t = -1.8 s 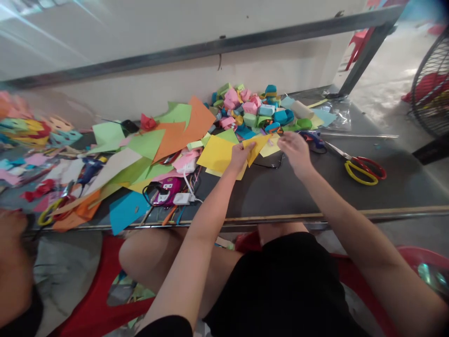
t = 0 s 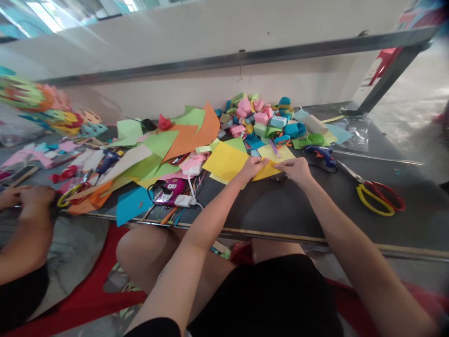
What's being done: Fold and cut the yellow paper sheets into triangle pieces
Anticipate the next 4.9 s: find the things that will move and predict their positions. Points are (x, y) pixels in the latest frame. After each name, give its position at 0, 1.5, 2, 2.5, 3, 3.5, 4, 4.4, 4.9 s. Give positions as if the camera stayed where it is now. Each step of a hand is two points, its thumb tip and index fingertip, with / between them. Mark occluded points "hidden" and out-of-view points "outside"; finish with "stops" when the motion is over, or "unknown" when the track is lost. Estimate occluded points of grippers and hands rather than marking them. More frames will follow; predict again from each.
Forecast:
folded yellow paper triangle: (268, 169) (271, 162) (274, 160) (270, 156) (272, 165) (273, 163) (272, 162) (276, 159) (278, 159)
left hand: (273, 159)/(264, 168) (268, 167)/(253, 172) (260, 151)/(258, 159) (264, 157)/(252, 168) (271, 156)/(262, 165) (270, 157)/(262, 165) (271, 164)/(262, 171) (268, 170)/(265, 172) (267, 163)/(265, 166)
right hand: (272, 164)/(276, 167) (276, 159)/(280, 161) (280, 157)/(282, 160) (278, 156)/(281, 162) (275, 161)/(276, 166) (283, 159)/(283, 171) (283, 161)/(285, 169) (289, 158)/(289, 164) (290, 158)/(291, 166)

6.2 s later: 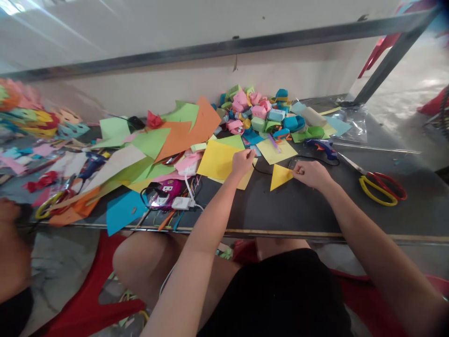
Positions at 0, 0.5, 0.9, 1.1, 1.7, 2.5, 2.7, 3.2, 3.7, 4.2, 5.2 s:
folded yellow paper triangle: (280, 176) (282, 163) (280, 165) (280, 163) (284, 155) (285, 153) (284, 153) (284, 154) (284, 154) (291, 149) (285, 149)
left hand: (255, 149)/(255, 158) (263, 158)/(257, 167) (259, 153)/(255, 163) (260, 154)/(253, 163) (266, 153)/(264, 139) (274, 161)/(273, 151) (274, 161)/(273, 151) (273, 161)/(272, 150) (275, 161)/(274, 151) (274, 156)/(272, 154) (272, 152)/(270, 148)
right hand: (293, 174)/(295, 176) (298, 162)/(299, 164) (296, 162)/(297, 164) (295, 163)/(295, 164) (300, 155)/(299, 159) (301, 153)/(298, 159) (298, 154)/(297, 162) (322, 145)/(321, 133) (296, 160)/(294, 164) (300, 154)/(298, 156) (297, 157)/(295, 159)

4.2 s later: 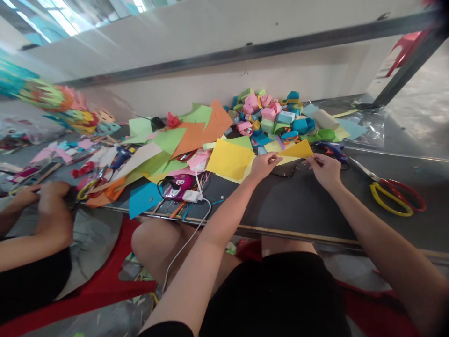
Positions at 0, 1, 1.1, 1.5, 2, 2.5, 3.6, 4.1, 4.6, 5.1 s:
folded yellow paper triangle: (299, 151) (293, 151) (292, 153) (290, 153) (291, 153) (292, 157) (284, 165) (283, 162) (281, 163) (282, 156)
left hand: (281, 157)/(279, 155) (279, 153)/(277, 149) (279, 153)/(278, 152) (277, 152)/(278, 152) (283, 158)/(280, 154) (284, 160)/(280, 169) (281, 152)/(281, 153) (281, 153)/(277, 141) (281, 154)/(277, 158) (283, 157)/(276, 162)
right hand: (308, 156)/(305, 158) (304, 159)/(303, 161) (305, 159)/(303, 160) (304, 160)/(303, 155) (304, 159)/(302, 157) (303, 159)/(301, 157) (294, 169)/(295, 172) (295, 171)/(298, 176) (294, 173)/(296, 175) (295, 169)/(296, 167)

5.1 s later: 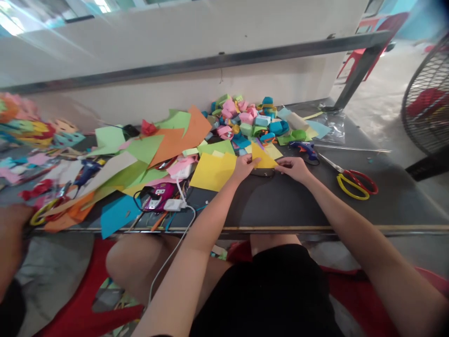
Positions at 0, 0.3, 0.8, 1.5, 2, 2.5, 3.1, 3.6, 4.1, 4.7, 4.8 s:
folded yellow paper triangle: (262, 158) (262, 159) (263, 159) (266, 172) (268, 166) (268, 162) (267, 164) (264, 159) (263, 158) (260, 159) (260, 157)
left hand: (263, 159)/(257, 164) (266, 168)/(261, 161) (263, 168)/(262, 164) (257, 167)/(271, 162) (256, 165)/(270, 155) (248, 162)/(257, 151) (259, 156)/(262, 156) (257, 152)/(259, 156) (260, 154)/(258, 154) (267, 161)/(263, 166) (268, 163)/(264, 169)

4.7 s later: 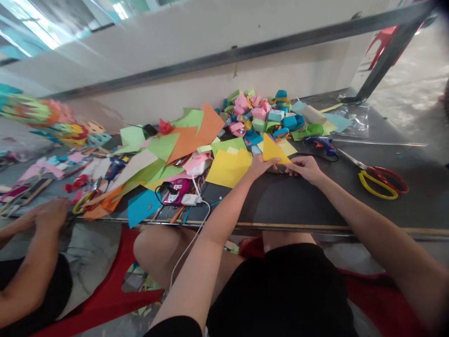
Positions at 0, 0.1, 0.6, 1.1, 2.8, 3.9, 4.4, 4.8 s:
left hand: (280, 154)/(275, 159) (281, 157)/(277, 162) (276, 150)/(267, 164) (267, 146)/(261, 161) (272, 149)/(268, 158) (270, 149)/(267, 157) (272, 150)/(270, 154) (269, 149)/(269, 147)
right hand: (284, 163)/(285, 168) (284, 161)/(284, 167) (283, 160)/(286, 168) (287, 156)/(285, 161) (330, 141)/(360, 79) unknown

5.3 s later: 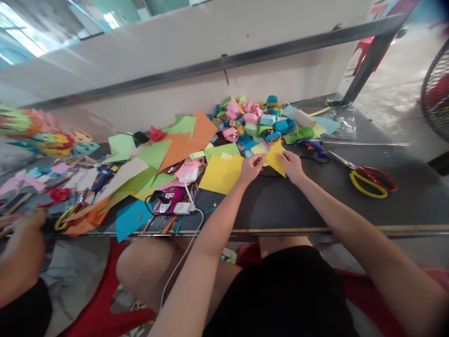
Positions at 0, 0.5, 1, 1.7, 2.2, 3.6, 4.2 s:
right hand: (277, 153)/(275, 156) (278, 153)/(278, 159) (277, 152)/(279, 161) (279, 154)/(278, 158) (278, 152)/(278, 150) (273, 163)/(273, 162) (274, 158)/(277, 158)

